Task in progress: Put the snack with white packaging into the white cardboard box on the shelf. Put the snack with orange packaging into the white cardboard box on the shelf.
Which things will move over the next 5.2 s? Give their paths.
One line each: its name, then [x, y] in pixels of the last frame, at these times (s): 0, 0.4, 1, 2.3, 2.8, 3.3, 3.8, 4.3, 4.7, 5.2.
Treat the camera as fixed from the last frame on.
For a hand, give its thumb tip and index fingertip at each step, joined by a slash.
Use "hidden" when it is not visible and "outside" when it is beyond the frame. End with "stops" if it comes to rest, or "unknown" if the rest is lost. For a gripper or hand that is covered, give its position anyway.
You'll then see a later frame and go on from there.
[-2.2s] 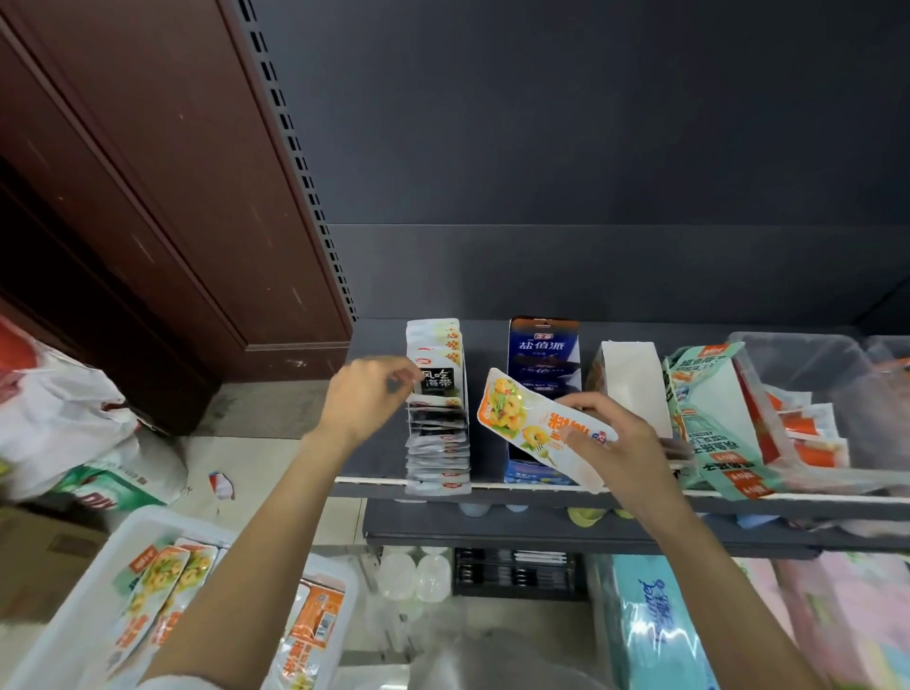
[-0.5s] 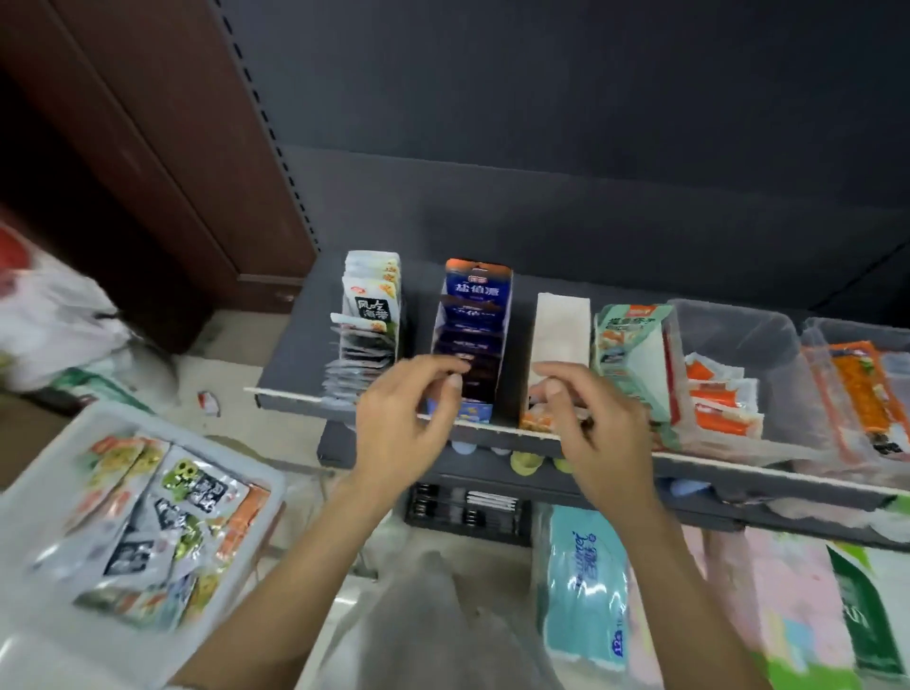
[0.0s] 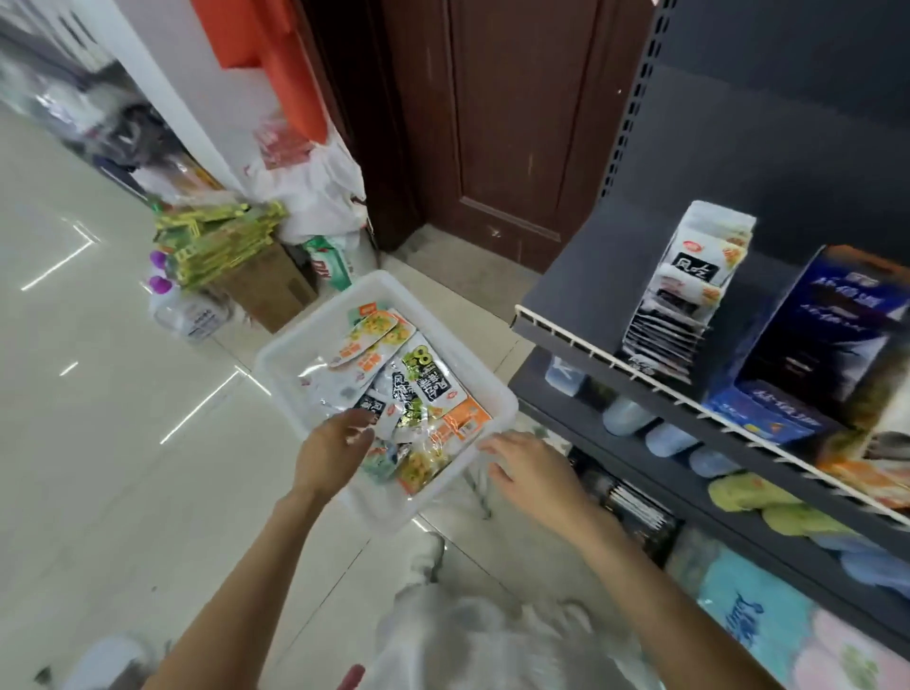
white kelp snack packet with black label: [371, 407] [371, 407] [369, 386] [637, 176] [711, 284] hidden hidden hidden hidden hidden
white kelp snack packet with black label: [429, 377] [429, 377] [435, 387] outside outside [728, 235] [705, 275] hidden hidden hidden
left hand: [369, 431]/[374, 418] [369, 419]/[383, 381] [367, 401]/[379, 369] [629, 186]/[637, 164] [696, 274]/[710, 266] [683, 294]/[692, 278] [678, 296]/[690, 275] [384, 341]/[383, 341] [368, 353]/[364, 329] [385, 382]/[381, 344]
right hand: [491, 456]/[475, 439] [428, 393]/[442, 375] [434, 401]/[459, 398] outside outside [757, 218]/[753, 215] [729, 266]/[728, 269] [458, 362]/[454, 352] [431, 408]/[448, 381] [435, 393]/[442, 383]

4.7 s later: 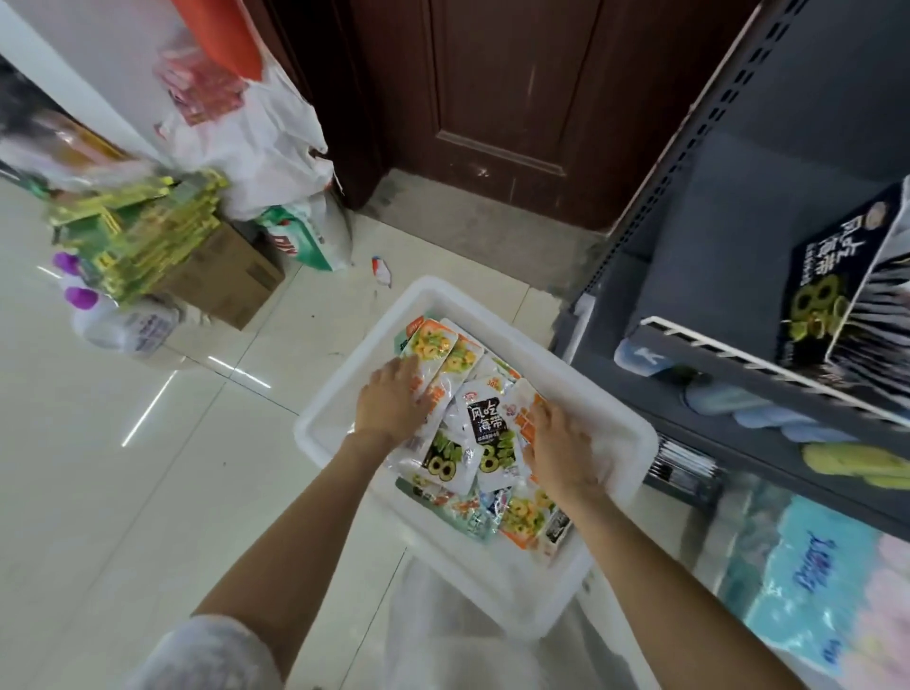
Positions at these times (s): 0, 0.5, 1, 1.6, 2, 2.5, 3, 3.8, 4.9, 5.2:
orange and white snack packet: [523, 420] [523, 420] [540, 440] [680, 482] outside outside outside outside hidden hidden
orange and white snack packet: hidden hidden hidden [611, 454] outside outside outside outside hidden hidden
left hand: [431, 388]/[413, 354] [465, 424]/[444, 373] [454, 435]/[451, 413] [633, 427]/[614, 402] outside outside outside outside outside [645, 590]/[645, 563]
right hand: [523, 442]/[534, 402] [538, 431]/[537, 414] [548, 434]/[549, 425] [692, 470]/[696, 458] outside outside outside outside outside [872, 639]/[841, 600]

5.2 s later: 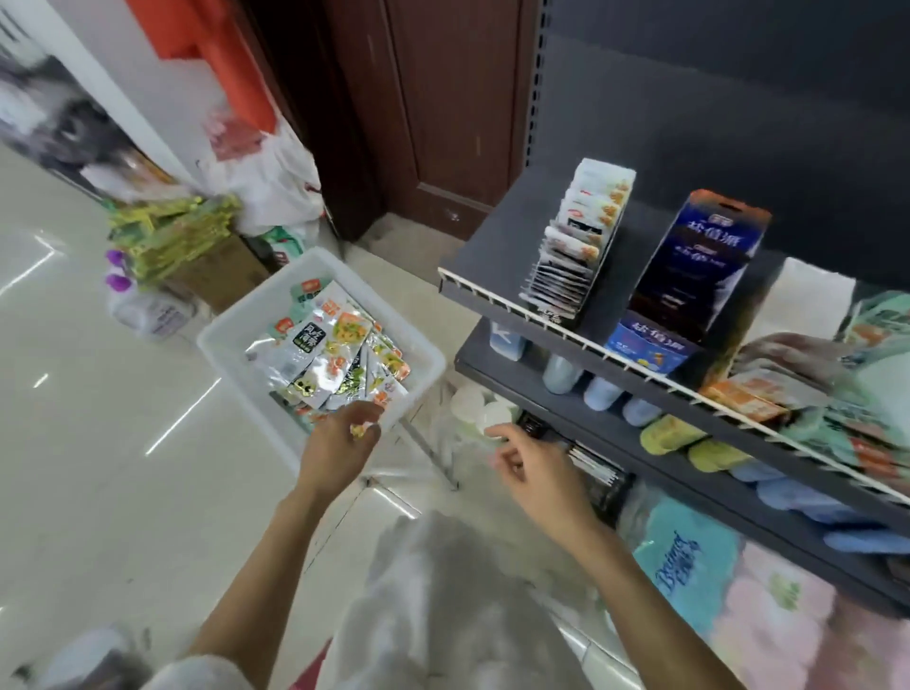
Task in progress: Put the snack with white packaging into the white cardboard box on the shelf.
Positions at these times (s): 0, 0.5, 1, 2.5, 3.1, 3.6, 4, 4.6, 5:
orange and white snack packet: [337, 356] [337, 356] [348, 351] [398, 299] [653, 430] outside [801, 339] hidden hidden
white kelp snack packet with black label: [307, 339] [307, 339] [317, 342] [338, 309] [575, 373] [681, 336] [706, 314] [806, 302] [766, 350]
white kelp snack packet with black label: hidden hidden hidden [367, 301] [631, 362] [751, 275] [710, 241] [792, 280] [754, 280]
left hand: [374, 427]/[383, 413] [294, 358]/[280, 336] [326, 356]/[307, 327] [344, 311]/[344, 285] [593, 399]/[582, 358] [689, 318]/[685, 270] [712, 303]/[689, 240] [796, 319]/[806, 234] [756, 292]/[771, 264]
right hand: [497, 456]/[487, 432] [354, 362]/[371, 352] [339, 355]/[361, 355] [429, 311]/[423, 291] [675, 441]/[701, 422] outside [825, 315]/[790, 321] [814, 270]/[842, 264] [815, 323]/[822, 286]

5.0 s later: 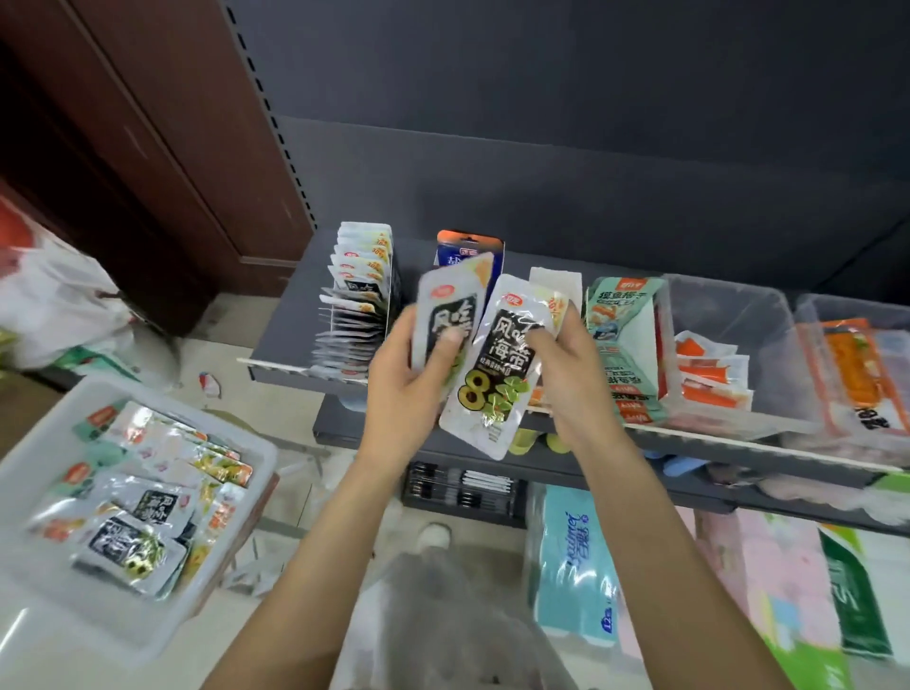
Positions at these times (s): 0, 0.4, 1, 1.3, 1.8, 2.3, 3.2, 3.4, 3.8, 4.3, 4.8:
white kelp snack packet with black label: [500, 366] [453, 267] [350, 235] [351, 269] hidden hidden hidden hidden hidden hidden hidden
white kelp snack packet with black label: [449, 320] [299, 300] [239, 222] [239, 207] [303, 193] [326, 223] [312, 277] hidden hidden hidden hidden
white kelp snack packet with black label: [129, 549] [129, 549] [129, 549] [129, 549] [129, 549] [129, 549] [129, 549] [129, 549] [129, 549] [129, 549] [104, 502]
white kelp snack packet with black label: [151, 505] [151, 505] [151, 505] [151, 505] [151, 505] [151, 505] [151, 505] [151, 505] [151, 505] [151, 505] [177, 486]
left hand: [457, 328]/[458, 302] [293, 278]/[281, 254] [235, 210]/[231, 189] [224, 198]/[200, 176] [271, 207]/[265, 189] [304, 204]/[302, 183] [236, 275]/[253, 273] [165, 392]/[189, 391] [58, 565]/[73, 541] [127, 547]/[153, 494] [92, 500]/[103, 470]
right hand: [526, 332]/[518, 302] [481, 224]/[470, 207] [375, 212]/[372, 202] [359, 266]/[351, 259] [356, 209]/[360, 195] [361, 243]/[366, 239] [344, 274]/[341, 260] [273, 384]/[264, 379] [167, 521]/[157, 513] [158, 494]/[159, 473] [180, 508]/[201, 466]

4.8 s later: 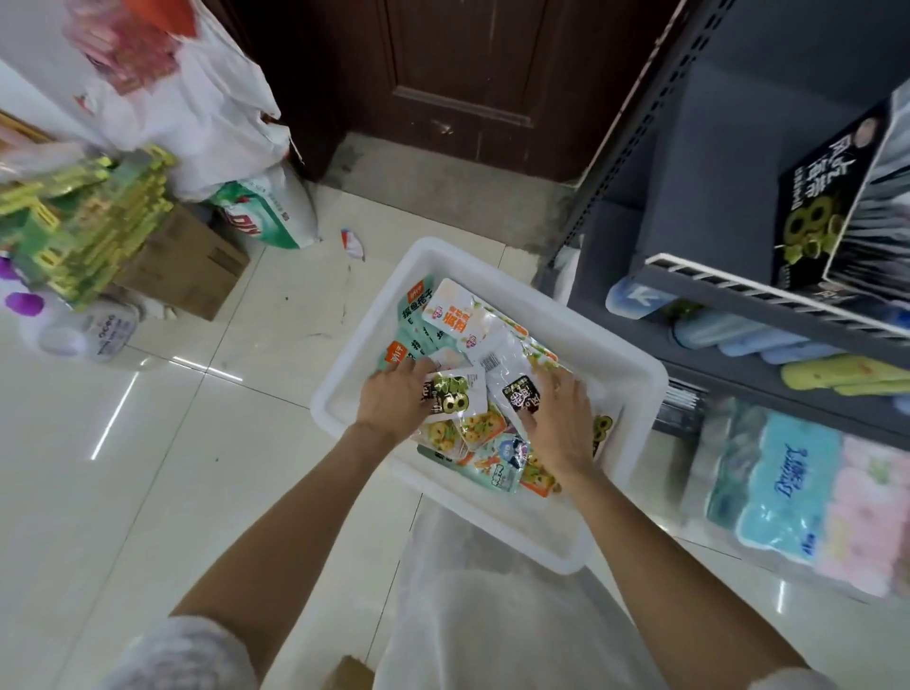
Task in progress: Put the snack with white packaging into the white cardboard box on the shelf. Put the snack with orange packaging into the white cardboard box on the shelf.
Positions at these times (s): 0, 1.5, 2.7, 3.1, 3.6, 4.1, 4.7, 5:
white kelp snack packet with black label: [445, 394] outside outside outside outside outside hidden hidden
white kelp snack packet with black label: [516, 387] outside outside outside hidden hidden hidden hidden
left hand: [435, 391]/[433, 358] outside outside outside/[903, 46] outside outside outside [803, 413]/[776, 405]
right hand: [517, 409]/[535, 368] outside outside outside outside outside outside outside

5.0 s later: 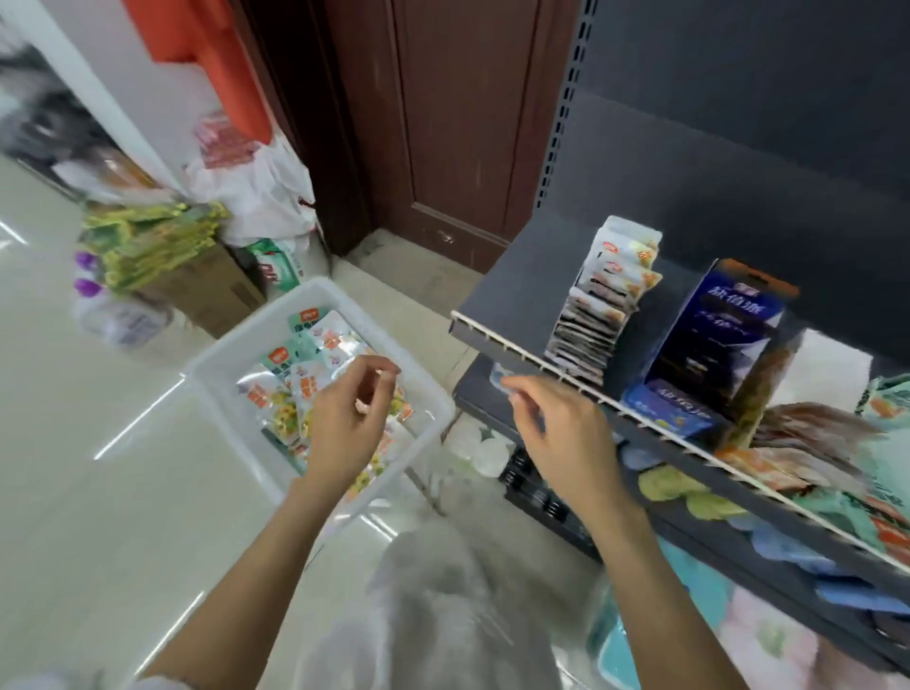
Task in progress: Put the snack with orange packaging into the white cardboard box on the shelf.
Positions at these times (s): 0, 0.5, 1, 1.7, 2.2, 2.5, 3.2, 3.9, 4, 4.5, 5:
orange and white snack packet: [310, 390] [310, 390] [310, 390] [288, 359] [398, 365] [554, 438] outside [838, 404] [825, 412] hidden hidden
orange and white snack packet: [359, 401] [359, 401] [359, 401] [383, 367] [484, 422] [692, 520] outside outside outside [878, 367] hidden
left hand: [390, 371]/[397, 375] [284, 390]/[277, 372] [313, 410]/[313, 360] [285, 348]/[292, 346] [398, 352]/[392, 360] [550, 418]/[548, 415] [907, 322]/[896, 310] [835, 386]/[826, 386] [823, 395]/[809, 397] [821, 399]/[830, 396] [827, 388]/[817, 389]
right hand: [516, 394]/[502, 383] [364, 420]/[363, 394] [352, 413]/[382, 393] [395, 367]/[401, 362] [494, 424]/[539, 404] [720, 515]/[732, 528] outside outside outside outside/[896, 343] [906, 416]/[879, 376]

